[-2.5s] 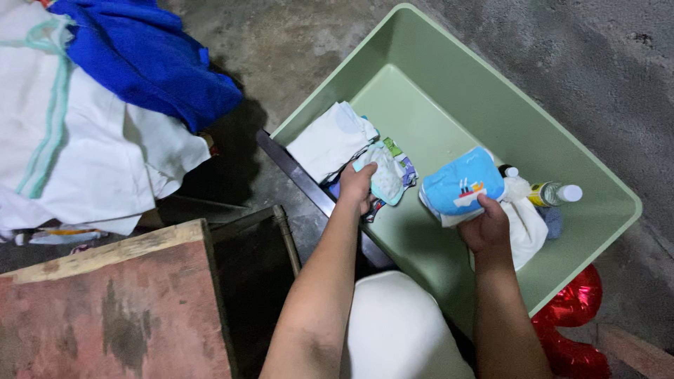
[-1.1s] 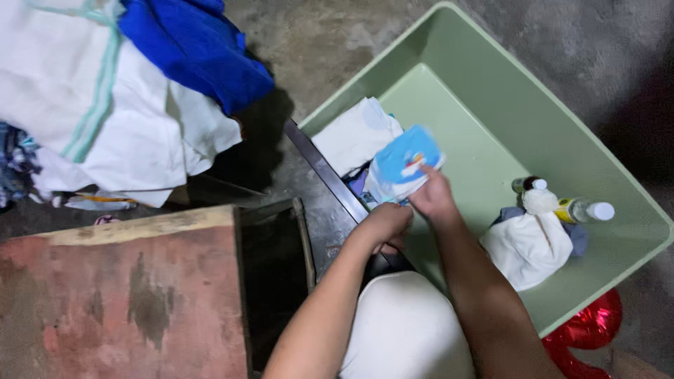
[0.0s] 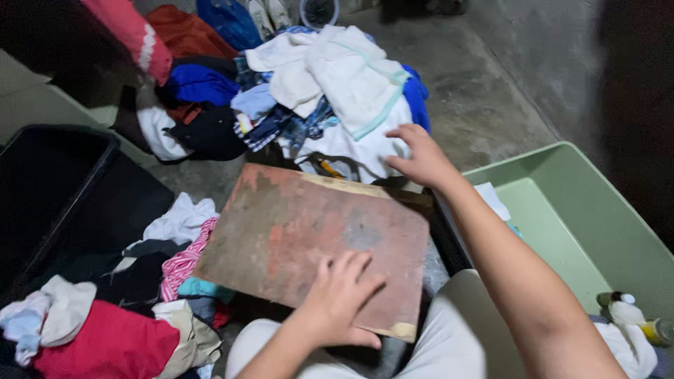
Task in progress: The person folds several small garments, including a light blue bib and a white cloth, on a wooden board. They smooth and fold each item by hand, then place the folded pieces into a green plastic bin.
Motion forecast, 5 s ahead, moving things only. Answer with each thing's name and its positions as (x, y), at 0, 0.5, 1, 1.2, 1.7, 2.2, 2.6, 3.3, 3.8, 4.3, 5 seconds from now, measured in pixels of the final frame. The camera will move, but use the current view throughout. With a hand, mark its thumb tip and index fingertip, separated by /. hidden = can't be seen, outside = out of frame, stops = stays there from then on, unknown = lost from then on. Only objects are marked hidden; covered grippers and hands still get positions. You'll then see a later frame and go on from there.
white cloth with mint trim: (356, 82) (357, 78) (348, 46) (313, 1) hidden hidden hidden hidden hidden hidden hidden
left hand: (377, 344)/(381, 278) (391, 333)/(381, 291) (361, 283)/(350, 262) (300, 177)/(273, 150) unknown
right hand: (388, 161)/(388, 135) (359, 139)/(362, 119) outside outside unknown

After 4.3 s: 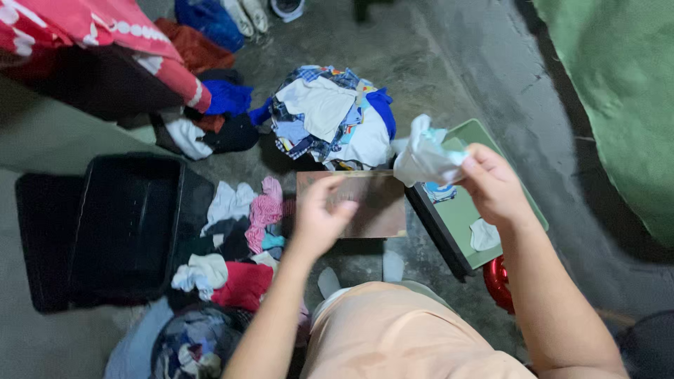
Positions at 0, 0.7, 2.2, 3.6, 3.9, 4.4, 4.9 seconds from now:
white cloth with mint trim: (427, 156) (444, 222) (443, 206) (433, 222) (418, 221) (417, 194) (369, 198)
left hand: (351, 205)/(341, 180) (390, 229)/(387, 215) (310, 207)/(302, 197) (385, 215)/(382, 212) (364, 218)/(363, 212) (296, 178)/(303, 177) (297, 167)/(294, 164)
right hand: (467, 161)/(461, 169) (612, 190)/(592, 191) (495, 186)/(493, 184) (513, 183)/(510, 188) (512, 176)/(514, 182) (547, 153)/(539, 166) (475, 178)/(474, 177)

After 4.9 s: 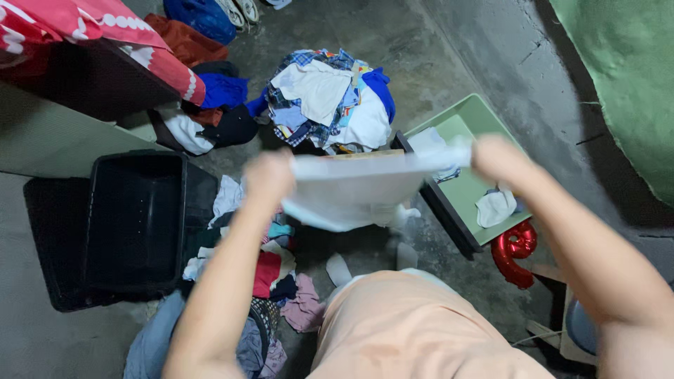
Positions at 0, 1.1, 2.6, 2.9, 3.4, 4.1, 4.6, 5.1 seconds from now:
white cloth with mint trim: (363, 187) (352, 208) (371, 205) (390, 214) (395, 215) (409, 220) (401, 217) (396, 229)
left hand: (288, 162)/(285, 159) (235, 231)/(232, 231) (374, 208)/(370, 176) (386, 206)/(379, 207) (375, 196)/(372, 189) (395, 216)/(395, 206) (324, 173)/(321, 173) (394, 229)/(392, 221)
right hand: (471, 159)/(470, 158) (476, 170)/(477, 170) (398, 204)/(394, 205) (406, 190)/(403, 191) (409, 185)/(406, 188) (425, 192)/(419, 190) (431, 194)/(426, 196) (407, 213)/(405, 216)

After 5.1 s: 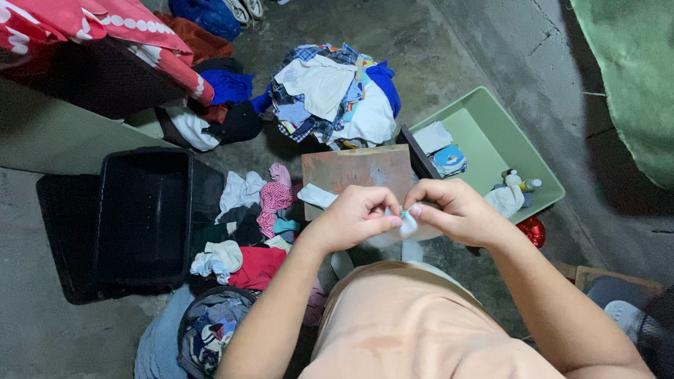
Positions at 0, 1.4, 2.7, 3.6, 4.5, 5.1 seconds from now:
white cloth with mint trim: (402, 225) (389, 212) (276, 234) (339, 216) (376, 195) (381, 188)
left hand: (400, 226)/(398, 218) (366, 202)/(359, 196) (103, 229)/(102, 243) (205, 191)/(194, 189) (315, 195)/(306, 200) (281, 180)/(280, 185)
right hand: (414, 210)/(411, 212) (431, 206)/(428, 209) (409, 239)/(411, 228) (450, 189)/(452, 184) (481, 174)/(482, 166) (493, 173)/(492, 169)

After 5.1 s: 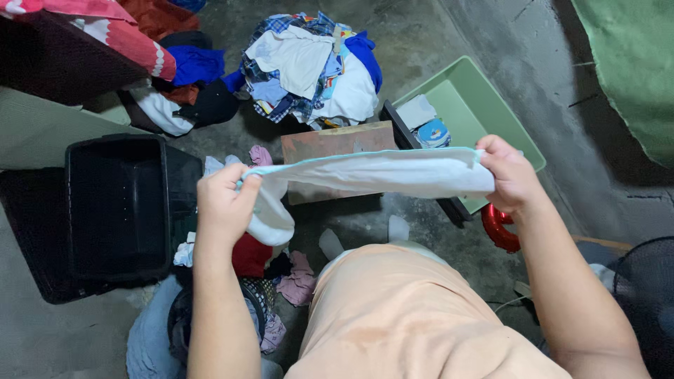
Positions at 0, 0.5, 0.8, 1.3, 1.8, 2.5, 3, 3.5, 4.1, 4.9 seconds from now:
white cloth with mint trim: (363, 176) (409, 163) (438, 152) (397, 181) (386, 156) (380, 176) (375, 190) (367, 199) (356, 202) (354, 205)
left hand: (257, 175)/(256, 180) (408, 221)/(403, 208) (406, 210)/(401, 198) (243, 179)/(248, 170) (97, 216)/(81, 211) (167, 203)/(165, 197) (197, 215)/(189, 215) (324, 197)/(323, 197) (352, 194)/(356, 198) (345, 196)/(353, 202)
right hand: (477, 153)/(475, 150) (490, 127)/(457, 112) (479, 128)/(448, 113) (524, 143)/(525, 142) (622, 140)/(618, 137) (585, 132)/(578, 141) (529, 167)/(533, 179) (400, 179)/(404, 179) (361, 204)/(367, 201) (366, 209)/(365, 196)

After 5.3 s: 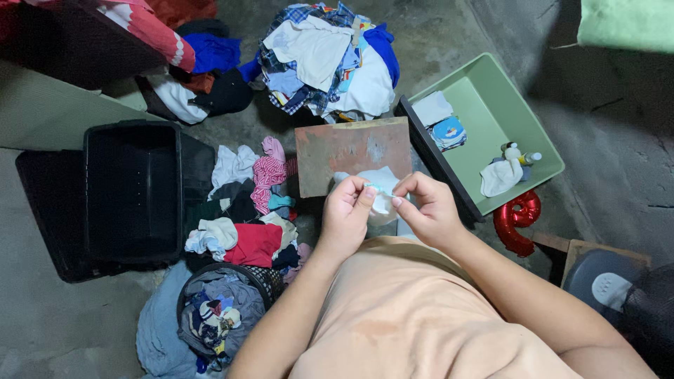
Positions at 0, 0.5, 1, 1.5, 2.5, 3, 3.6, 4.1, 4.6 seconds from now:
white cloth with mint trim: (379, 197) (386, 201) (387, 200) (383, 187) (381, 184) (351, 198) (314, 144) (295, 201) (265, 230)
left hand: (372, 188)/(375, 192) (381, 192)/(377, 195) (358, 180)/(360, 182) (382, 189)/(385, 190) (377, 183)/(379, 188) (283, 164)/(290, 165) (280, 182)/(291, 187) (252, 202)/(265, 207) (170, 247)/(186, 249)
right hand: (393, 201)/(398, 198) (390, 204)/(392, 200) (423, 173)/(422, 171) (394, 197)/(397, 190) (388, 201)/(396, 190) (394, 226)/(389, 231) (348, 183)/(341, 173) (301, 181)/(293, 176) (319, 199)/(318, 194)

